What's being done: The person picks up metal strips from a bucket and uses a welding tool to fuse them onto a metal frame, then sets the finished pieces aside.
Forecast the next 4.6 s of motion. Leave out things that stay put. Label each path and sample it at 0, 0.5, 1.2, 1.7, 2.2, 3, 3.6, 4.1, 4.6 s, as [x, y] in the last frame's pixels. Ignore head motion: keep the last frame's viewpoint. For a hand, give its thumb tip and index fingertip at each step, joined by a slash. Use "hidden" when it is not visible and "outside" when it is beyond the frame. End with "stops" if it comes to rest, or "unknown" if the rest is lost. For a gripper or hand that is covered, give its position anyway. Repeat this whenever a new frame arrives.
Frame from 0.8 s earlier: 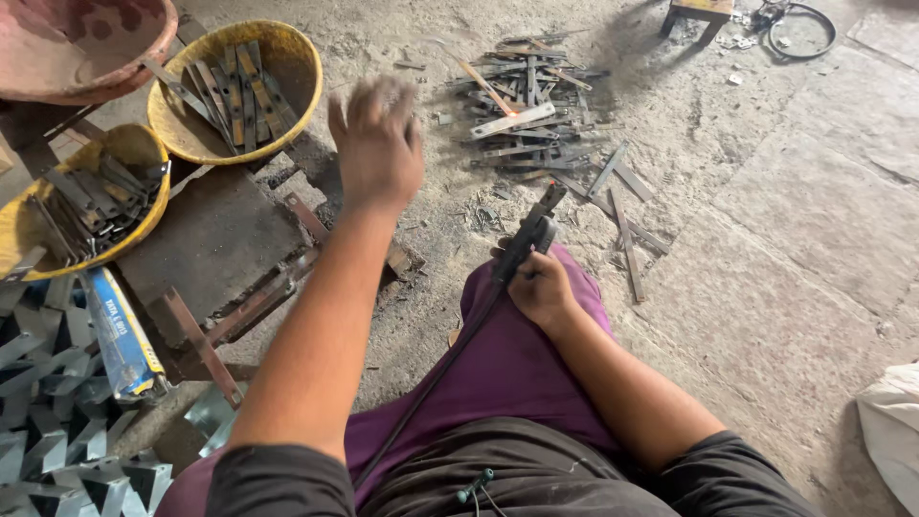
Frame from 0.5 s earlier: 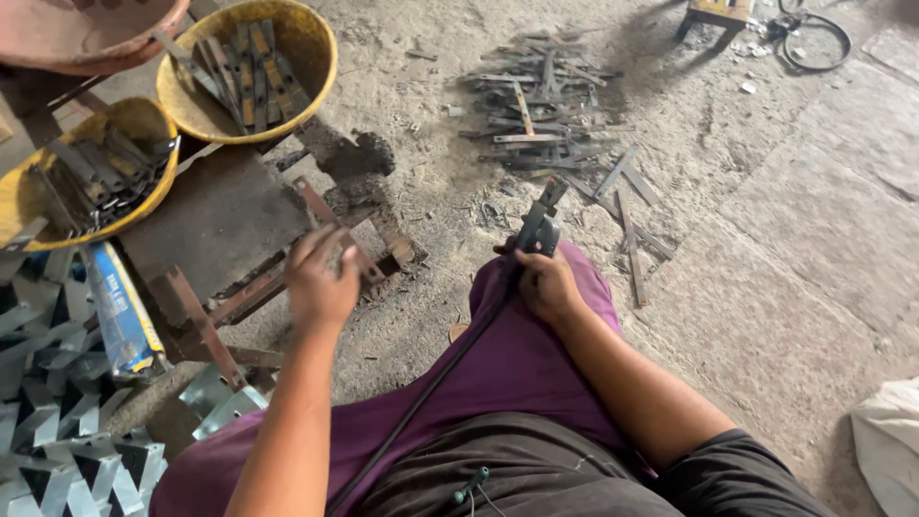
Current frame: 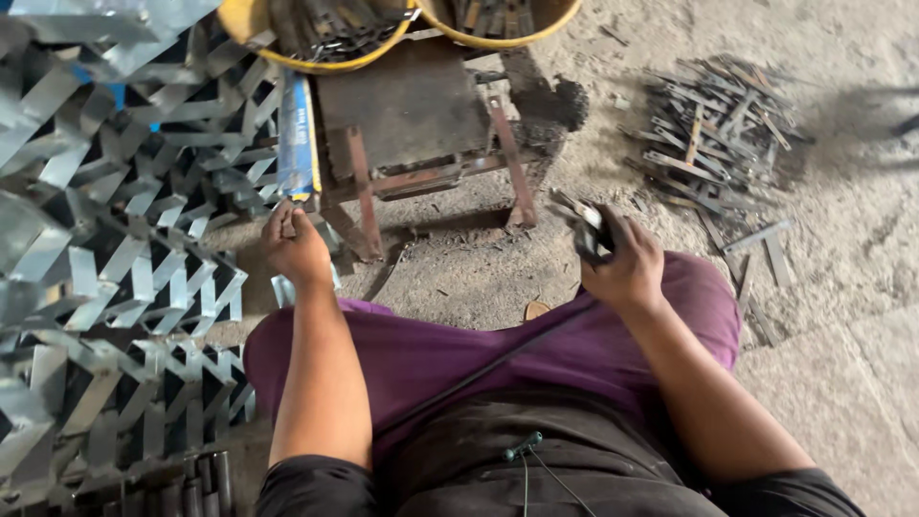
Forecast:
black welding electrode holder: [592, 230] [588, 206] [583, 211] [579, 202] [546, 235] [552, 231] [554, 233] [550, 240] [581, 256]
thin welding rod: hidden hidden [327, 222] [297, 289] [389, 321] [441, 289] [440, 289] [430, 206] [442, 145]
left hand: [300, 211]/[292, 203] [319, 222]/[320, 221] [337, 233]/[333, 242] [272, 351]/[266, 355] [409, 280]/[407, 277] [484, 256]/[480, 251] [482, 257]/[481, 251] [389, 218]/[380, 219] [405, 232]/[394, 217]
right hand: [582, 240]/[602, 204] [571, 224]/[596, 186] [568, 229]/[591, 191] [560, 222]/[581, 182] [532, 255]/[544, 206] [543, 252]/[550, 217] [540, 255]/[551, 209] [555, 255]/[537, 224] [611, 233]/[581, 237]

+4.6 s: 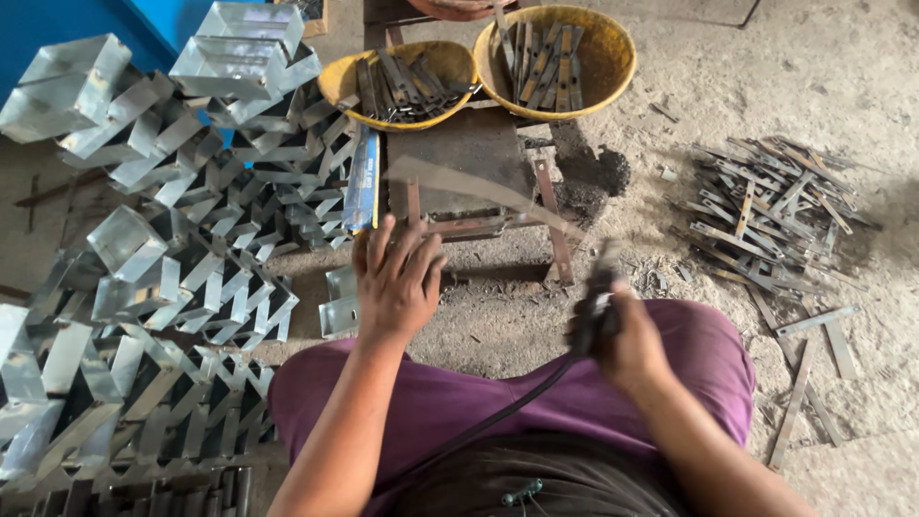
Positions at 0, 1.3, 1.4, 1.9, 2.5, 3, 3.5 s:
grey metal strip: hidden hidden hidden [382, 81] [437, 130] [480, 264] [406, 229]
rust-stained metal strip: hidden hidden hidden hidden [455, 145] [541, 222] [531, 237]
left hand: [438, 257]/[431, 242] [546, 327]/[543, 319] [547, 326]/[556, 309] [527, 304]/[528, 306] [485, 236]/[500, 234] [479, 278]/[485, 281] [418, 264]/[398, 246]
right hand: [624, 287]/[596, 288] [411, 139]/[431, 120] [388, 126]/[412, 107] [392, 126]/[401, 112] [491, 164]/[491, 173] [576, 271]/[565, 264] [544, 298]/[540, 288]

